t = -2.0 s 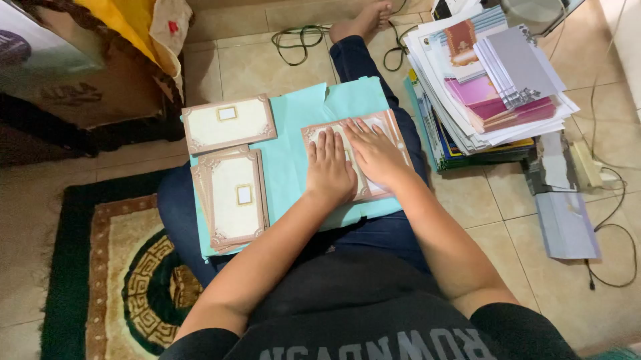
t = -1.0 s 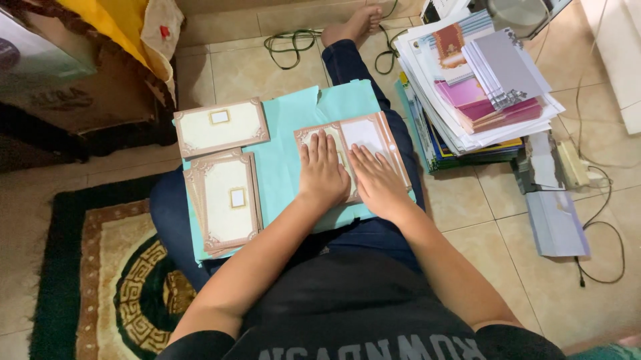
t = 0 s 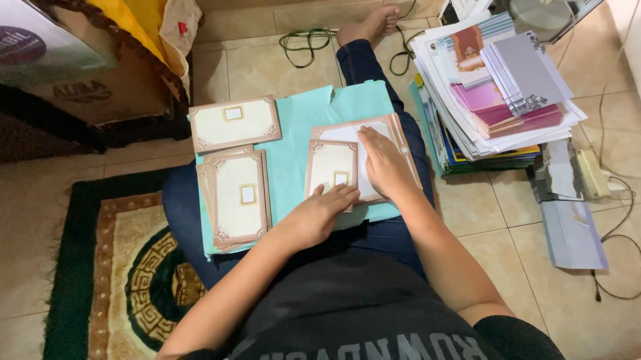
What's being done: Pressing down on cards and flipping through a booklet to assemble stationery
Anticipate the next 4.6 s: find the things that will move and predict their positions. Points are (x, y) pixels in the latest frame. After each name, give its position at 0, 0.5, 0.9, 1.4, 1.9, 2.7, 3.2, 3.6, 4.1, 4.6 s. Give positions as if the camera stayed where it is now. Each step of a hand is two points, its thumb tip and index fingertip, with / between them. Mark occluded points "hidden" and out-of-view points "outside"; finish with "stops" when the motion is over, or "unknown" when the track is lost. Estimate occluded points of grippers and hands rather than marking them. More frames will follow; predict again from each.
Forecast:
cream card with ornate brown border: (332, 176) (237, 196) stops
cream card with ornate brown border: (367, 158) (367, 158) (352, 163) (363, 159) (350, 161) (353, 160) (339, 164) (335, 166) stops
left hand: (328, 216)/(360, 191) (273, 239)/(276, 216) (363, 178)/(363, 149) (373, 162)/(362, 144) (368, 143)/(359, 135) (358, 137)/(360, 128) (340, 139)/(324, 108) (353, 151)/(354, 126) (346, 148)/(341, 125) (348, 146)/(341, 124)
right hand: (370, 152)/(359, 132) (368, 155)/(360, 140) (391, 159)/(401, 142) (412, 147)/(405, 135) (387, 165)/(372, 154) (381, 159)/(375, 140) (361, 172)/(354, 148) (367, 174)/(354, 151) (367, 166)/(352, 139) (367, 164)/(353, 139)

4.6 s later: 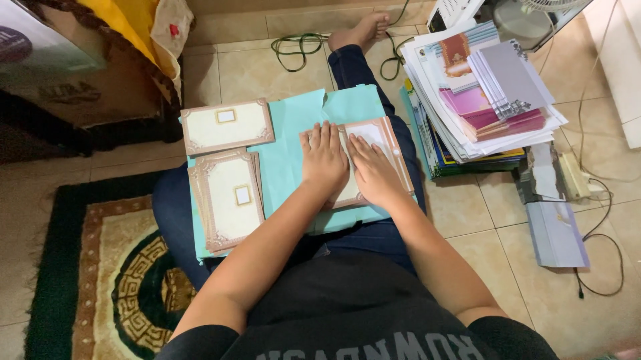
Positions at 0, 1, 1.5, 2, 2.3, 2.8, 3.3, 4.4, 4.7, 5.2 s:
left hand: (340, 148)/(333, 127) (340, 149)/(333, 128) (340, 149)/(331, 127) (344, 150)/(340, 128) (344, 156)/(339, 132) (344, 152)/(339, 129) (345, 153)/(339, 129) (345, 152)/(339, 130) (354, 176)/(349, 149) (351, 177)/(341, 149)
right hand: (359, 166)/(345, 142) (356, 156)/(339, 133) (358, 163)/(342, 138) (357, 164)/(345, 140) (354, 158)/(344, 133) (356, 157)/(345, 133) (360, 171)/(349, 146) (361, 174)/(349, 150) (359, 165)/(349, 139) (364, 181)/(346, 157)

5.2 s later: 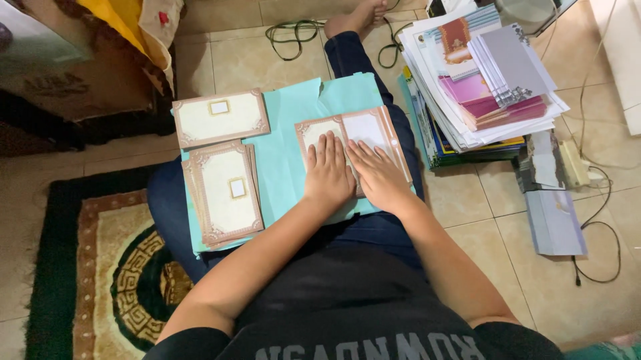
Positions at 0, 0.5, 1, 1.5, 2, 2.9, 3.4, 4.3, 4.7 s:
right hand: (361, 173)/(343, 149) (353, 157)/(340, 135) (347, 140)/(340, 116) (350, 146)/(342, 122) (357, 168)/(345, 144) (348, 146)/(337, 122) (358, 172)/(344, 147) (348, 142)/(335, 120) (357, 170)/(345, 143)

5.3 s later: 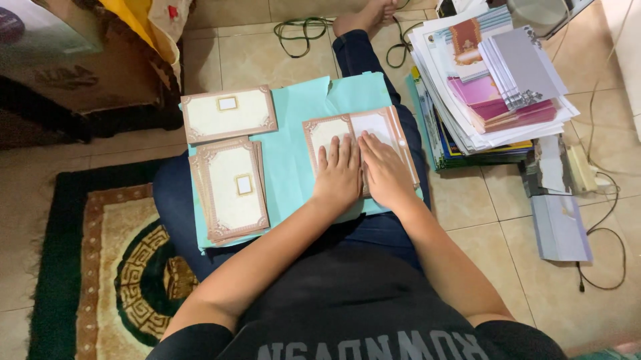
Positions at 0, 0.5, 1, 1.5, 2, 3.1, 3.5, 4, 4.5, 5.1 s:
cream card with ornate brown border: (330, 158) (325, 173) (325, 173) (232, 192) (227, 197) stops
cream card with ornate brown border: (377, 143) (377, 143) (377, 143) (377, 143) (377, 143) (362, 156) (359, 153) (344, 156) (342, 153) (335, 160)
left hand: (360, 171)/(355, 143) (333, 212)/(350, 189) (343, 212)/(357, 189) (250, 224)/(264, 195) (355, 274)/(348, 279) (361, 165)/(359, 144) (366, 153)/(359, 144) (357, 148)/(359, 143) (331, 151)/(333, 122) (347, 148)/(346, 123)
right hand: (366, 163)/(358, 139) (373, 159)/(363, 143) (370, 157)/(363, 143) (370, 158)/(365, 145) (367, 159)/(364, 145) (398, 159)/(406, 153) (396, 159)/(376, 143) (385, 171)/(362, 154) (356, 165)/(356, 140) (365, 165)/(354, 141)

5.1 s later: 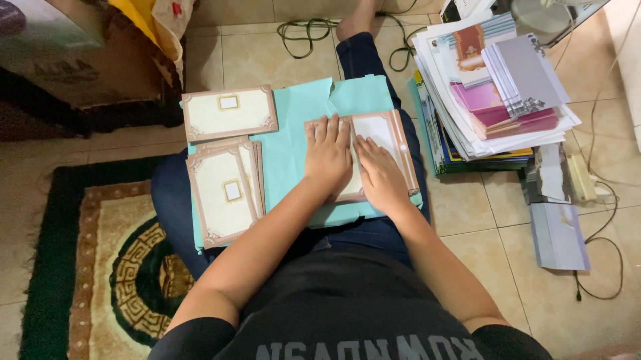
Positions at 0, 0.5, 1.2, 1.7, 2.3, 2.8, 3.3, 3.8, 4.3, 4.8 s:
left hand: (346, 149)/(346, 124) (345, 147)/(345, 123) (345, 147)/(345, 124) (345, 147)/(345, 124) (348, 145)/(345, 124) (350, 135)/(348, 115) (349, 144)/(343, 121) (351, 138)/(348, 117) (352, 154)/(349, 128) (352, 153)/(346, 128)
right hand: (364, 166)/(353, 142) (363, 166)/(351, 143) (363, 155)/(351, 130) (362, 162)/(350, 137) (363, 162)/(351, 135) (366, 176)/(357, 150) (366, 174)/(352, 149) (363, 158)/(353, 134) stops

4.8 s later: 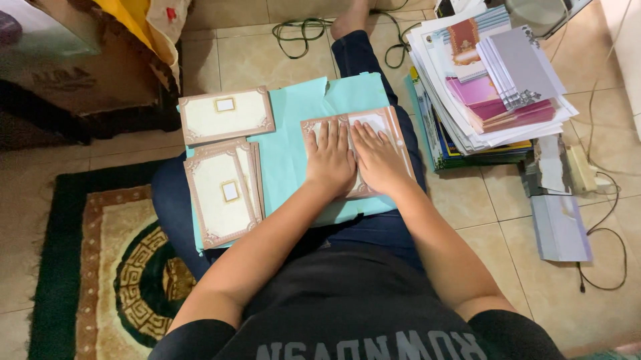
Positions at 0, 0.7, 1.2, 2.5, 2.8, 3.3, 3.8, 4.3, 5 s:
cream card with ornate brown border: (329, 158) (328, 157) (329, 158) (329, 158) (328, 158) (330, 158) (321, 172) (242, 191) (244, 191)
left hand: (349, 151)/(343, 126) (350, 149)/(346, 124) (348, 150)/(339, 124) (347, 153)/(338, 128) (348, 154)/(338, 127) (364, 175)/(365, 149) (324, 206)/(348, 187) (297, 220)/(290, 196) (361, 164)/(356, 140)
right hand: (359, 156)/(350, 129) (362, 160)/(353, 132) (366, 173)/(353, 146) (365, 174)/(354, 147) (355, 143)/(347, 119) (373, 177)/(364, 155) (375, 162)/(367, 159) (375, 163)/(369, 161) (391, 165)/(397, 149)

